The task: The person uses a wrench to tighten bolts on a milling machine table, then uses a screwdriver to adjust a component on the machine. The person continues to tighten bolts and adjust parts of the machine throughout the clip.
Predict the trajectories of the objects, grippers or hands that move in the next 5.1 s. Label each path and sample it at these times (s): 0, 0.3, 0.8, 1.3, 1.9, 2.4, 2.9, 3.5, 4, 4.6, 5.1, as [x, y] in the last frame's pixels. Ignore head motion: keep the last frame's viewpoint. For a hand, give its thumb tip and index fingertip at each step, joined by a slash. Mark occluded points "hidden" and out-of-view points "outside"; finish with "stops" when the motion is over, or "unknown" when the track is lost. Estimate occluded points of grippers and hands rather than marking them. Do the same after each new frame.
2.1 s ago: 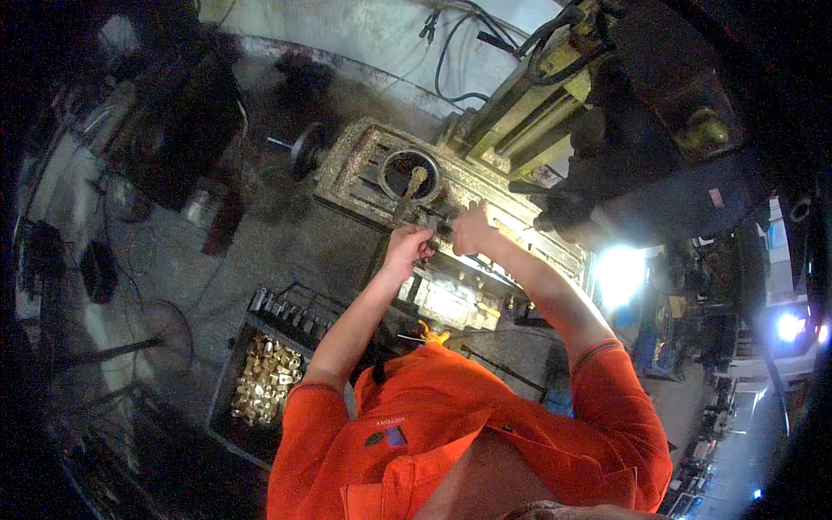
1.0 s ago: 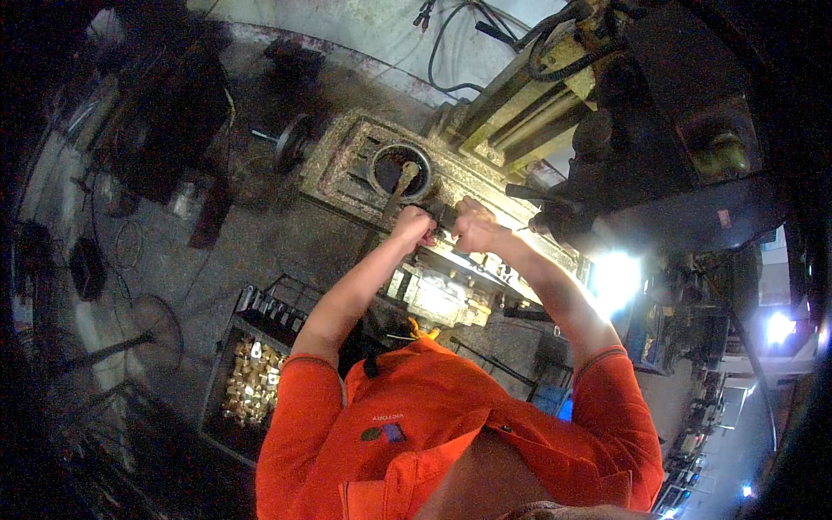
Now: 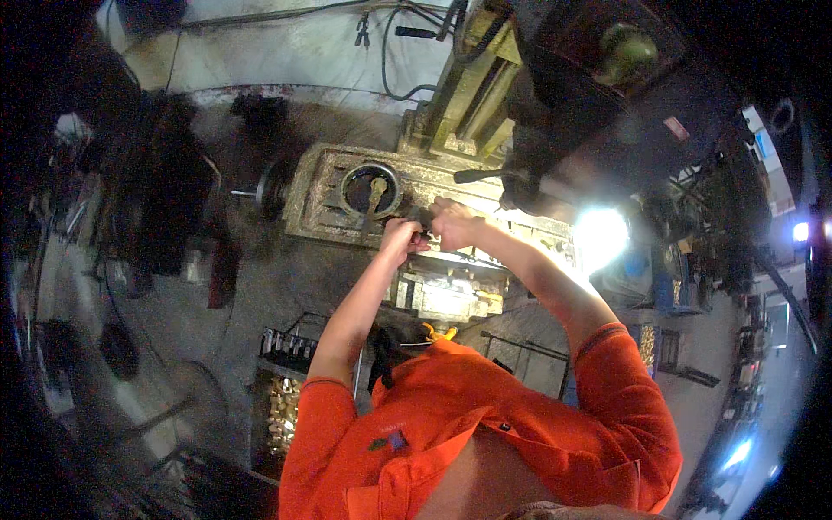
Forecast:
thin metal strip: [428, 237] hidden hidden hidden hidden hidden hidden outside outside outside outside
left hand: [421, 225]/[420, 231] [419, 227]/[419, 231] [412, 242]/[414, 243] [502, 321]/[508, 315] [527, 329]/[549, 331] [448, 380]/[434, 366] [342, 502]/[347, 490] outside outside outside outside
right hand: [451, 242]/[445, 235] [455, 252]/[443, 238] [503, 309]/[500, 291] [505, 352]/[514, 318] [546, 343]/[553, 318] [475, 401]/[436, 404] [362, 487]/[351, 487] outside outside outside outside

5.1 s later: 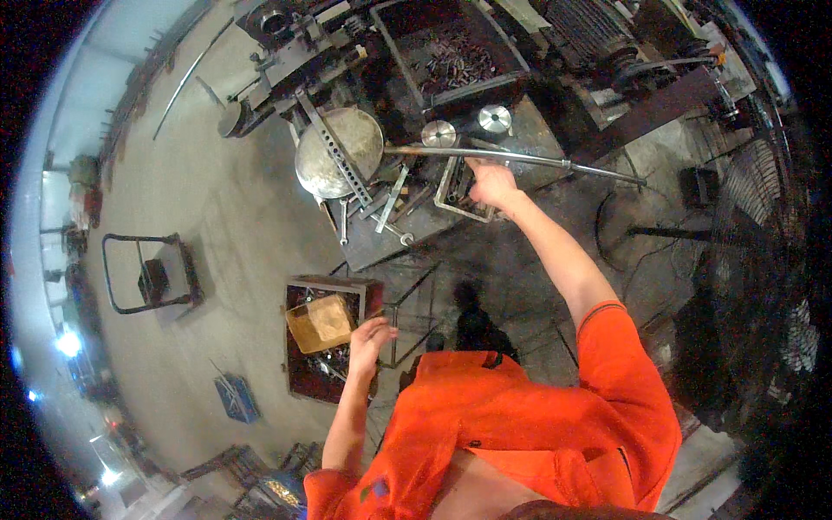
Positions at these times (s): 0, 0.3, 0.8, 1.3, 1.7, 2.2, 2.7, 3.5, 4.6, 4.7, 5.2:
small steel block with a hole: hidden hidden hidden hidden hidden hidden hidden [326, 428] [373, 515] outside outside
thin metal strip: [377, 313] [376, 315] [373, 316] hidden hidden hidden hidden [356, 458] hidden hidden hidden
left hand: [387, 330]/[386, 320] [393, 331]/[394, 321] [386, 338]/[387, 331] [387, 347]/[388, 340] [393, 350]/[393, 341] [404, 344]/[404, 336] [397, 372]/[397, 367] [360, 460]/[356, 453] [370, 507]/[368, 509] [381, 513]/[382, 513] outside
right hand: [477, 191]/[468, 163] [495, 200]/[489, 183] [476, 186]/[471, 176] [485, 185]/[481, 173] [481, 182]/[486, 176] [500, 162]/[504, 157] [493, 156]/[499, 151] [330, 431]/[332, 429] [366, 519]/outside outside outside

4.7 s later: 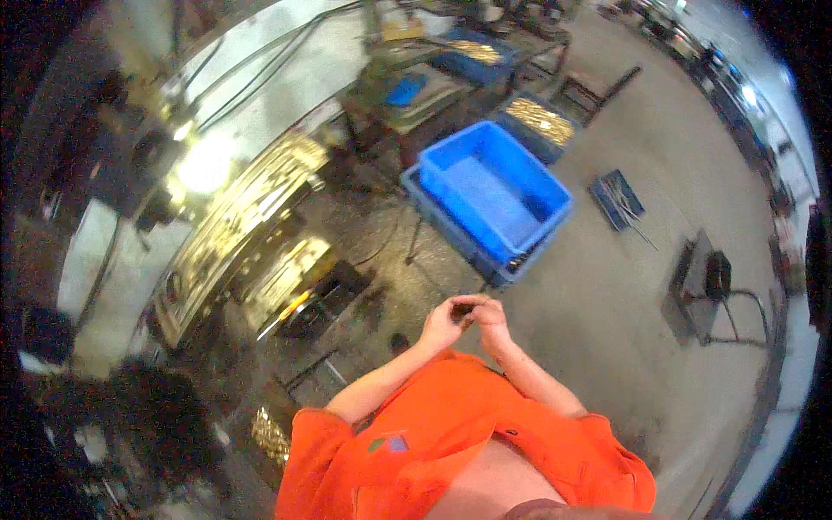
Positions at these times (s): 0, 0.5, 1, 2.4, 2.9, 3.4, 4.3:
yellow-handled tool with metal shaft: [294, 307] [294, 307] [294, 307] [266, 313] [261, 295] stops
small steel block with a hole: [462, 311] [322, 269] [261, 297] [247, 341] [254, 331] [265, 326] [268, 334]
left hand: [470, 316]/[465, 305] [322, 268]/[331, 268] [257, 302]/[267, 291] [234, 347]/[246, 333] [240, 334]/[252, 324] [252, 323]/[261, 318] [255, 331]/[266, 327]
right hand: [471, 312]/[459, 301] [375, 261]/[358, 257] [338, 278]/[328, 273] [280, 304]/[276, 300] [288, 286]/[290, 280] [290, 291]/[296, 287] [299, 288]/[304, 280]

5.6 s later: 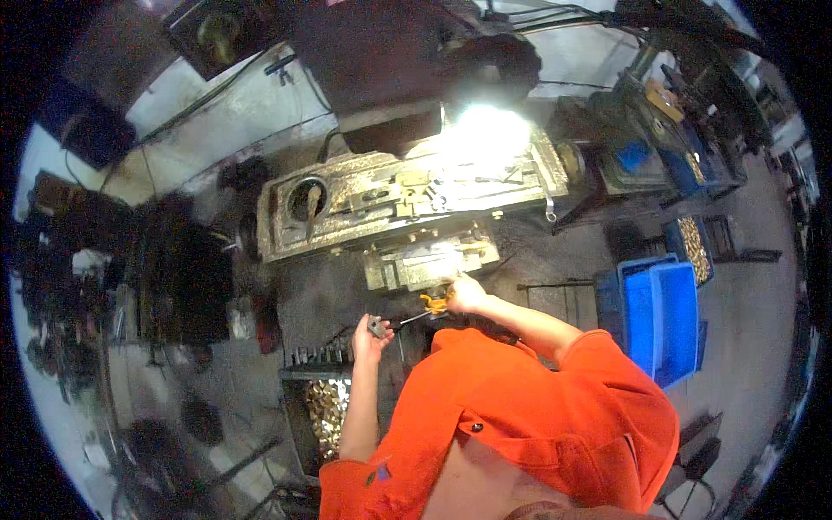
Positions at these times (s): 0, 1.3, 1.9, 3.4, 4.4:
small steel block with a hole: [377, 326] [459, 281] [429, 288] [434, 284] [436, 284]
left hand: [364, 315]/[378, 318] [450, 268]/[460, 272] [419, 276]/[431, 277] stops
right hand: [450, 305]/[451, 300] [507, 149]/[497, 155] [492, 167]/[492, 167] [517, 178]/[517, 172] [510, 177]/[508, 180]

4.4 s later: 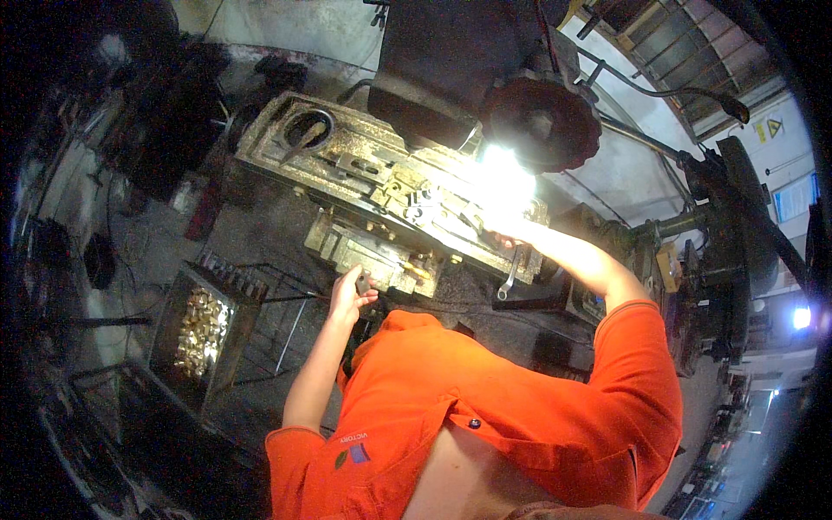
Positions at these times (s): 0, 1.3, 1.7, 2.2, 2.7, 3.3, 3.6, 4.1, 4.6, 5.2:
small steel block with a hole: [363, 281] [358, 288] [362, 286] [371, 287] [413, 264] [455, 254] [454, 247] hidden hidden hidden
left hand: [357, 266]/[367, 273] [352, 272]/[361, 277] [357, 269]/[366, 276] [363, 270]/[374, 277] [419, 273]/[419, 271] [461, 261]/[455, 249] [460, 258]/[455, 249] [436, 281]/[435, 278] [432, 275]/[432, 271] [429, 275]/[429, 270]
right hand: [493, 237]/[489, 238] [488, 229]/[490, 237] [493, 241]/[496, 239] [487, 224]/[489, 228] [500, 240]/[502, 237] [460, 270]/[454, 256] [467, 257]/[457, 244] [456, 238]/[451, 238] [454, 243]/[447, 224] [458, 237]/[450, 229]

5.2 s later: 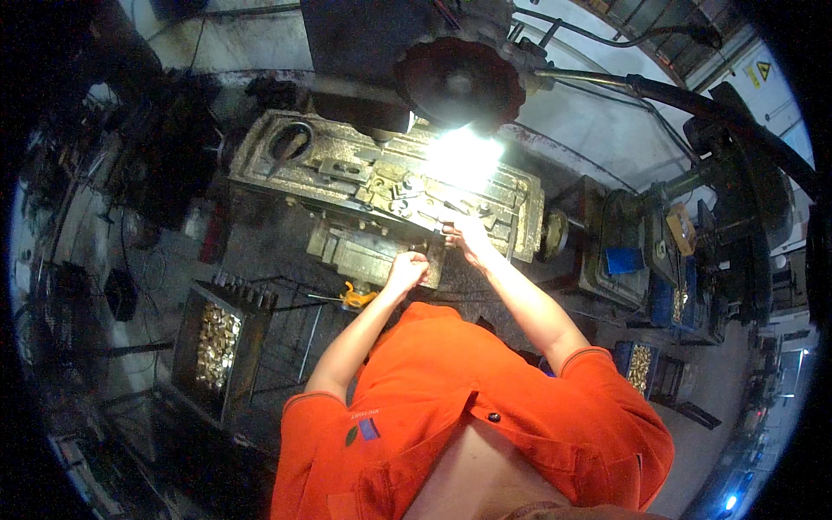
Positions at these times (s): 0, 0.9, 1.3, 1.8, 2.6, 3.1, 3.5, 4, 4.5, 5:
small steel block with a hole: hidden [429, 257] [410, 257] [394, 259] [386, 261] [389, 261] [389, 260] [393, 266] stops
left hand: [427, 265]/[428, 261] [440, 267]/[440, 258] [420, 267]/[418, 264] [405, 268]/[402, 264] [396, 270]/[394, 267] [402, 269]/[399, 265] [400, 269]/[398, 267] [404, 274]/[403, 272] stops
right hand: [450, 223]/[442, 217] [483, 220]/[472, 212] [480, 198]/[483, 207] [487, 214]/[487, 210] [481, 212]/[484, 217] [486, 222]/[493, 219] [488, 221]/[488, 219] [479, 215]/[484, 217] [482, 210]/[480, 215] [491, 220]/[493, 216]

